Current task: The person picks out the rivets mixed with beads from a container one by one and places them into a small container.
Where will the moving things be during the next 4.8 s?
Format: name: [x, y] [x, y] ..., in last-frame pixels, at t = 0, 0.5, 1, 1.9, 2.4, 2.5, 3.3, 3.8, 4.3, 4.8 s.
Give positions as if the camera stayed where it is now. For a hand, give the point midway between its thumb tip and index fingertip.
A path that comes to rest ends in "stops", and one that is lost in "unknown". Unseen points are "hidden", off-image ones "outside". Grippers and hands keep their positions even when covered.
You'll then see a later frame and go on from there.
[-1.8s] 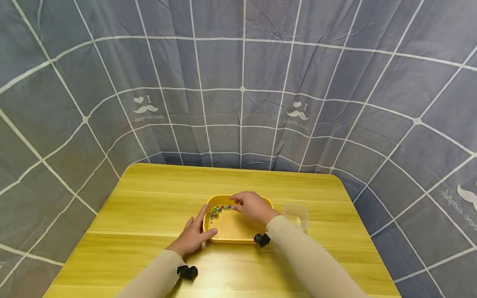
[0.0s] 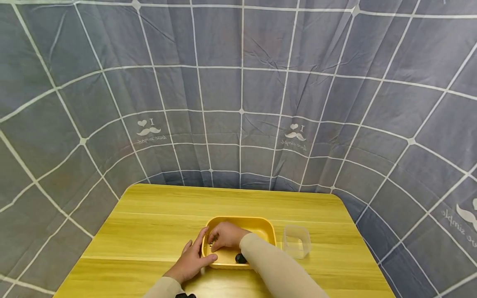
small metal rivet: [210, 245] hidden hidden hidden hidden hidden hidden [221, 232] [232, 225] [254, 220]
right hand: [207, 250] [206, 250] [207, 249] [206, 244] [210, 252] [210, 252] [212, 241] [219, 234] [230, 227] [252, 222]

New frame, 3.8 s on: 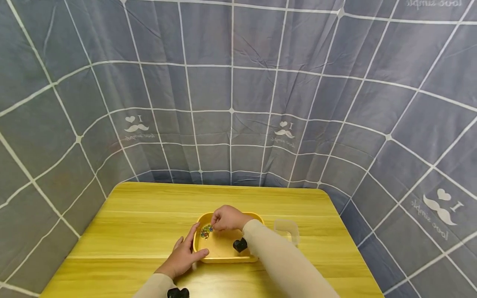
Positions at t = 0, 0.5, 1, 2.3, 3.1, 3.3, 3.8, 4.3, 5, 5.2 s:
small metal rivet: [212, 228] [224, 221] [245, 215] [292, 221] [293, 223] [292, 223] [292, 223] [292, 226] [290, 237] [290, 237]
left hand: [201, 236] [201, 236] [202, 237] [208, 242] [207, 242] [207, 242] [207, 243] [206, 244] [203, 246] [203, 247]
right hand: [211, 230] [222, 222] [243, 217] [291, 222] [292, 225] [292, 226] [291, 226] [291, 228] [290, 232] [289, 232]

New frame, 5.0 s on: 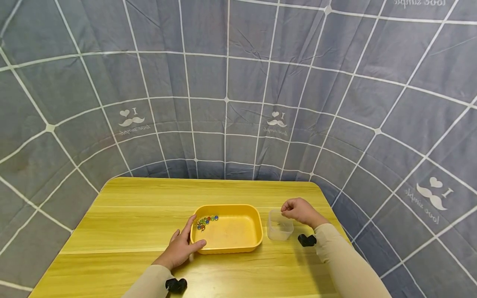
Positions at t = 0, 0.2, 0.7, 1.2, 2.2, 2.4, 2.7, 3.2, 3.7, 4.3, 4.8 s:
right hand: [280, 214] [279, 214] [264, 207] [235, 205] [202, 222] [200, 225] stops

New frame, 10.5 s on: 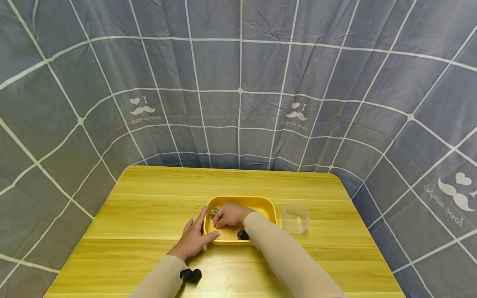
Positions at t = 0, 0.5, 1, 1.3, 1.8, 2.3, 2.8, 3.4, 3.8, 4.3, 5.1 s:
small metal rivet: hidden hidden hidden hidden hidden hidden hidden hidden [223, 223] [238, 203] [280, 193]
right hand: [213, 228] [214, 229] [215, 228] [214, 228] [215, 229] [214, 229] [214, 229] [217, 231] [220, 224] [235, 204] [277, 192]

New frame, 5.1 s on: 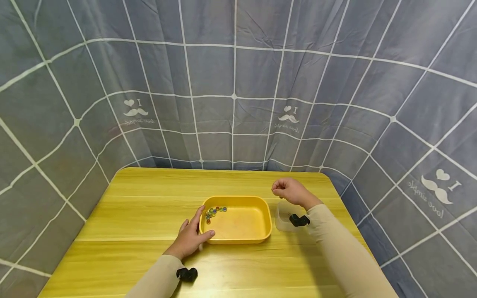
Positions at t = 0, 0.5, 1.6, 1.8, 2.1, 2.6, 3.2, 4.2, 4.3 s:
small metal rivet: [274, 194] [284, 201] [289, 213] [288, 213] [288, 213] [289, 211] [289, 222] hidden hidden
left hand: [206, 219] [206, 220] [206, 229] [206, 229] [206, 228] [207, 228] [207, 227] stops
right hand: [271, 193] [282, 200] [287, 213] [287, 213] [287, 213] [287, 212] [286, 212] [270, 211] [267, 211]

